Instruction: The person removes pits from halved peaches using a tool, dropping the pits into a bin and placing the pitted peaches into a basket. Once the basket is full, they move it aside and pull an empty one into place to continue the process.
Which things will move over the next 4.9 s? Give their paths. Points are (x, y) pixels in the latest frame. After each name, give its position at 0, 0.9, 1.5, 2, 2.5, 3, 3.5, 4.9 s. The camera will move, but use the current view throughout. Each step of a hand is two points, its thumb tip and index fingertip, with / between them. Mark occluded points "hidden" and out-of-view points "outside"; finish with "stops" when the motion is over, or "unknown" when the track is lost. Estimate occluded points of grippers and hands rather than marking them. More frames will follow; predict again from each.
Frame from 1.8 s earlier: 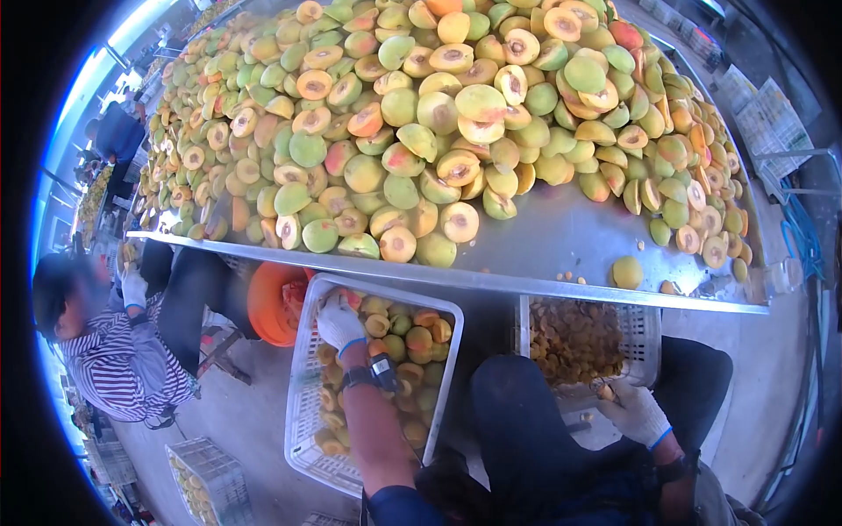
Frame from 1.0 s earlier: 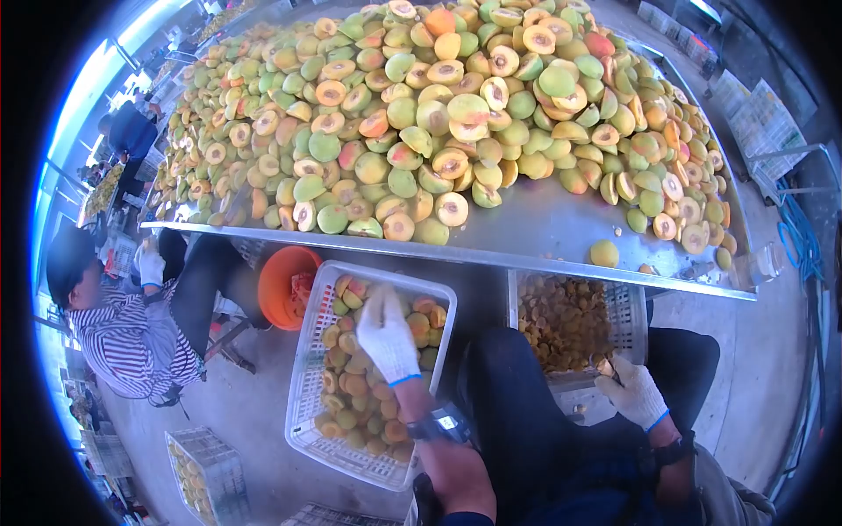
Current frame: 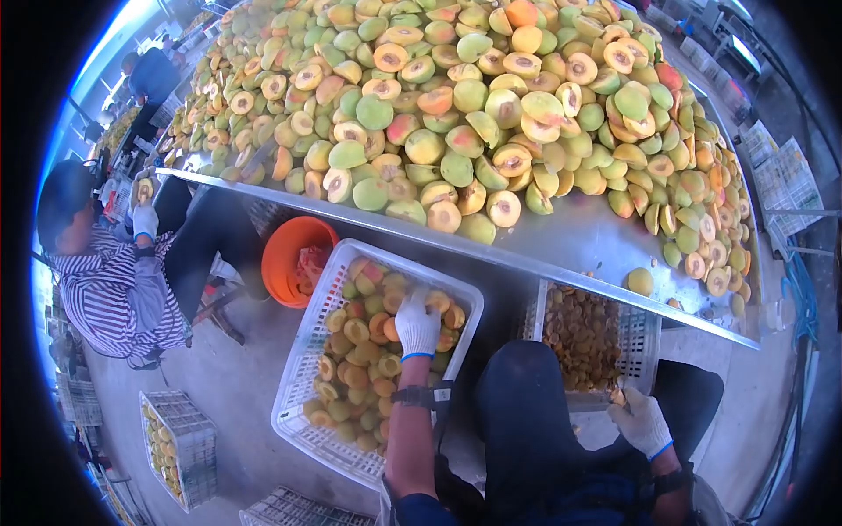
metal pitting tool: (618, 397) (613, 399) (611, 404) (602, 410) (599, 408) (596, 409) (595, 412) (635, 406)
left hand: (431, 306)/(430, 292) (454, 306)/(455, 307) (342, 406)/(328, 401) (344, 413)/(322, 406) (325, 399)/(318, 398) (317, 382)/(314, 394) (395, 423)/(389, 421) (510, 442)/(505, 430)
right hand: (613, 410)/(621, 405) (608, 413)/(615, 404) (608, 418)/(610, 416) (600, 422)/(602, 421) (595, 420)/(603, 418) (593, 421)/(599, 420) (594, 424)/(600, 426) (632, 420)/(630, 411)

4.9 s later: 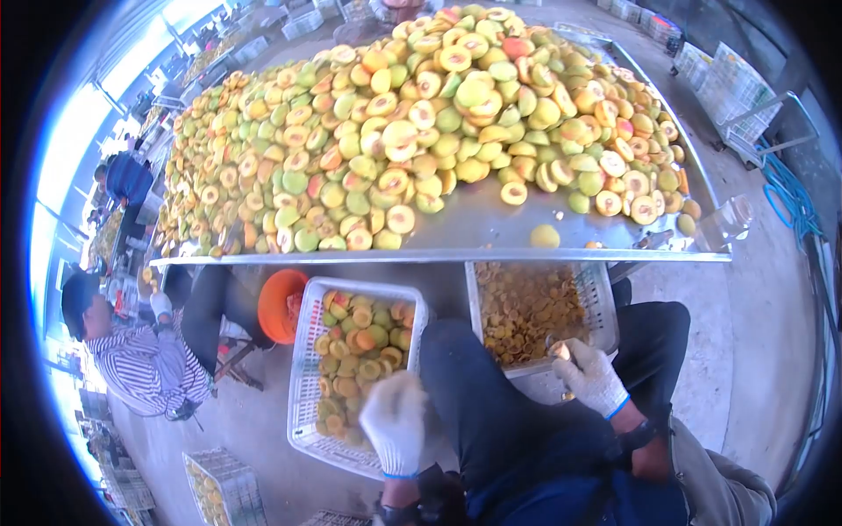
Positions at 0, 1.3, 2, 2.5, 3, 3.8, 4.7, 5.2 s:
metal pitting tool: (559, 350) (605, 304) (603, 317) (596, 325) (598, 327) (602, 331) (601, 329) (576, 330)
yellow-green peach half: (545, 237) (559, 287) (574, 302) (573, 309) (565, 313) (581, 316) (556, 313) (533, 324)
left hand: (413, 389)/(409, 380) (558, 270)/(565, 257) (557, 282)/(585, 276) (554, 288)/(584, 283) (547, 292)/(579, 289) (566, 296)/(591, 292) (570, 360)/(563, 342) (504, 303)/(545, 300)
right hand: (557, 362)/(559, 355) (612, 320)/(604, 319) (608, 330)/(601, 319) (600, 337)/(600, 314) (604, 335)/(597, 320) (605, 342)/(606, 321) (606, 339)/(597, 340) (581, 344)/(580, 344)

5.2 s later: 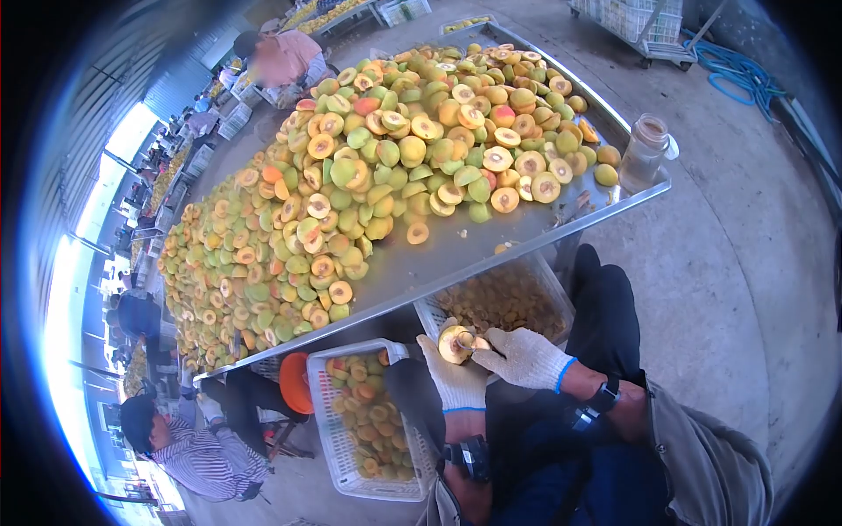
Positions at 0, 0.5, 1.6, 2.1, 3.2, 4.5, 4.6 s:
metal pitting tool: (478, 343) (469, 342) (478, 356) (481, 363) (496, 339) (516, 322) (511, 320)
yellow-green peach half: (455, 345) (455, 340) (464, 342) (477, 351) (469, 339) hidden hidden
left hand: (415, 338)/(453, 322) (421, 337)/(447, 318) (421, 325)/(463, 324) (445, 323)/(486, 341) (445, 324)/(462, 315) (347, 284)/(330, 293) (349, 283)/(329, 290)
right hand: (479, 356)/(493, 351) (466, 354)/(476, 344) (475, 366)/(484, 375) (486, 368)/(499, 392) (492, 353)/(510, 342) (512, 332)/(527, 331) (507, 330)/(523, 328)

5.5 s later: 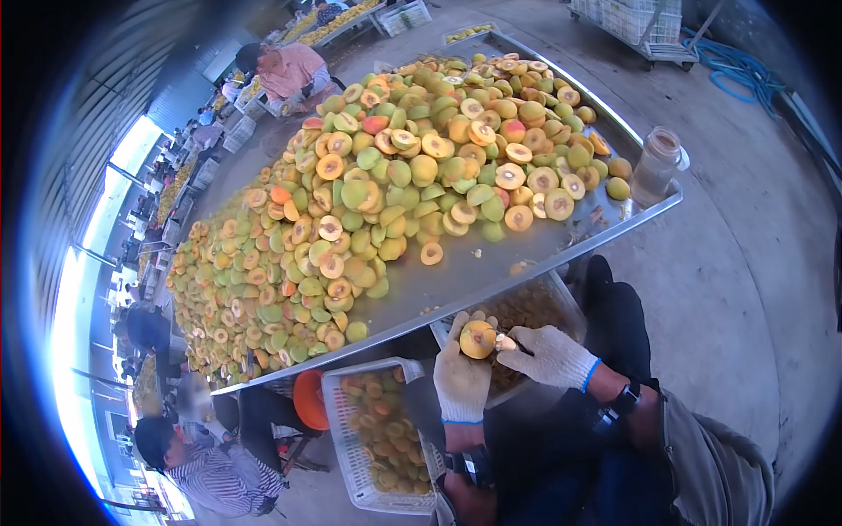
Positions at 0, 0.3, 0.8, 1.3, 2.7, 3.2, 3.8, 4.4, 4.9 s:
metal pitting tool: (505, 343) (500, 343) (501, 352) (509, 356) (522, 369) (522, 370) (521, 364) (526, 359) (528, 352)
yellow peach half: (476, 339) (482, 342) (486, 349) (497, 349) (517, 362) (516, 368) (511, 356) (518, 349) (521, 341)
left hand: (452, 335)/(465, 315) (454, 339)/(472, 317) (459, 336)/(476, 326) (465, 332)/(488, 324) (487, 340)/(515, 341) (484, 338)/(525, 344) (474, 336)/(508, 336) (477, 332)/(511, 325) (488, 321)/(519, 325)
right hand: (503, 357)/(518, 352) (498, 362)/(513, 356) (500, 360)/(507, 359) (506, 366)/(509, 359) (521, 380)/(525, 404) (522, 377)/(539, 402) (519, 376)/(513, 380) (524, 372)/(525, 368) (527, 360)/(529, 357)

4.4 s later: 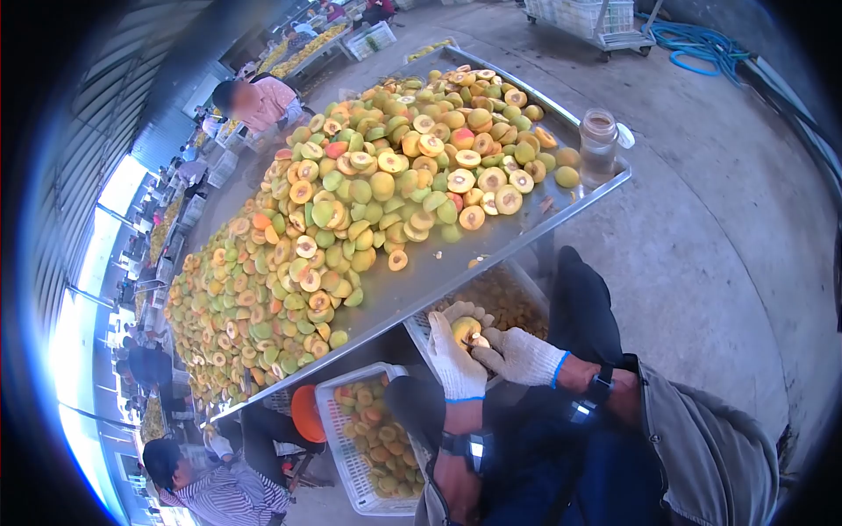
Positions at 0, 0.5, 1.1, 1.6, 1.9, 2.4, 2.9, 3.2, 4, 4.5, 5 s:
metal pitting tool: (479, 341) (484, 336) (493, 325) (481, 330) (480, 338) (483, 335) (486, 335) (482, 343) (488, 355) (492, 352) (501, 342)
yellow peach half: (466, 330) (471, 324) (480, 314) (469, 325) (467, 335) (467, 333) (469, 334) (463, 338) (477, 343) (474, 344) (486, 329)
left hand: (426, 318)/(460, 310) (439, 308)/(471, 311) (450, 299)/(476, 301) (441, 311)/(465, 307) (450, 312)/(465, 316) (442, 315)/(463, 317) (442, 322)/(461, 318) (429, 328)/(459, 315) (448, 305)/(489, 331) (439, 320)/(480, 329) (449, 310)/(486, 319)
right hand: (475, 351)/(482, 351) (481, 342)/(487, 342) (495, 342)/(503, 335) (478, 334)/(492, 335) (478, 347)/(485, 337) (482, 345)/(493, 334) (487, 346)/(494, 333) (477, 352)/(482, 357) (481, 365)/(487, 371) (486, 361)/(493, 356) (498, 352)/(511, 346)

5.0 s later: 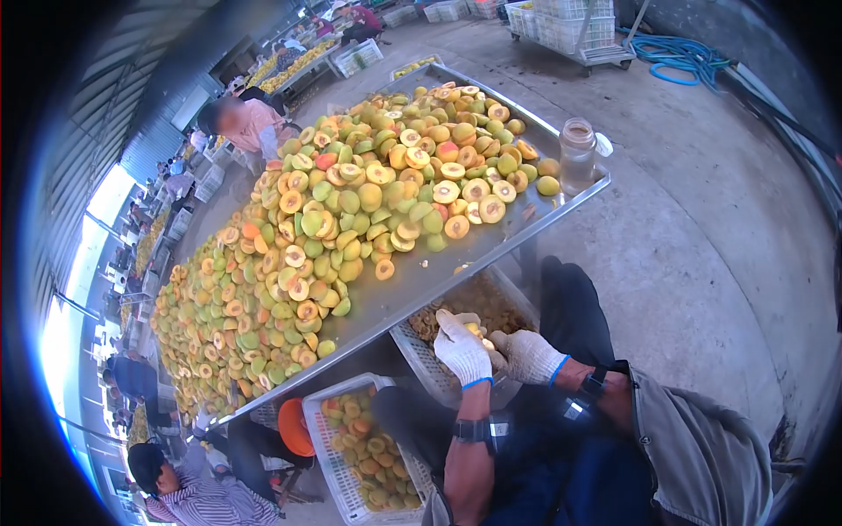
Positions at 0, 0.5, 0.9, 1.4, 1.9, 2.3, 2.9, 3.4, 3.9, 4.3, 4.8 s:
metal pitting tool: (488, 343) (488, 312) (471, 345) (473, 335) (475, 347) (479, 348) (481, 329) (476, 326) (490, 308) (488, 312) (480, 314)
yellow peach half: (474, 330) (440, 338) (344, 438) hidden hidden hidden hidden hidden hidden hidden hidden
orange-yellow peach half: (384, 270) (384, 270) (384, 270) (384, 270) (384, 270) (384, 270) (384, 270) (384, 270) (384, 270) (385, 267) (402, 285)
peach pit with flesh: hidden (480, 306) (462, 341) (465, 329) (460, 343) (463, 337) (466, 327) (464, 322) hidden hidden hidden
left hand: (437, 311)/(473, 321) (403, 326)/(435, 321) (346, 435)/(338, 430) (358, 482)/(358, 482) (470, 340)/(457, 330) (466, 333)/(463, 325) (477, 323)/(466, 319) (476, 331)/(456, 314) (426, 316)/(414, 313) (382, 259)/(365, 269) (402, 281)/(404, 276)
right hand: (486, 353)/(498, 348) (487, 319)/(490, 328) (475, 356)/(478, 346) (472, 344)/(475, 341) (475, 354)/(479, 351) (478, 356)/(488, 347) (487, 337)/(485, 323) (483, 336)/(480, 318) (490, 315)/(491, 309) (487, 319)/(490, 316) (480, 320)/(477, 318)

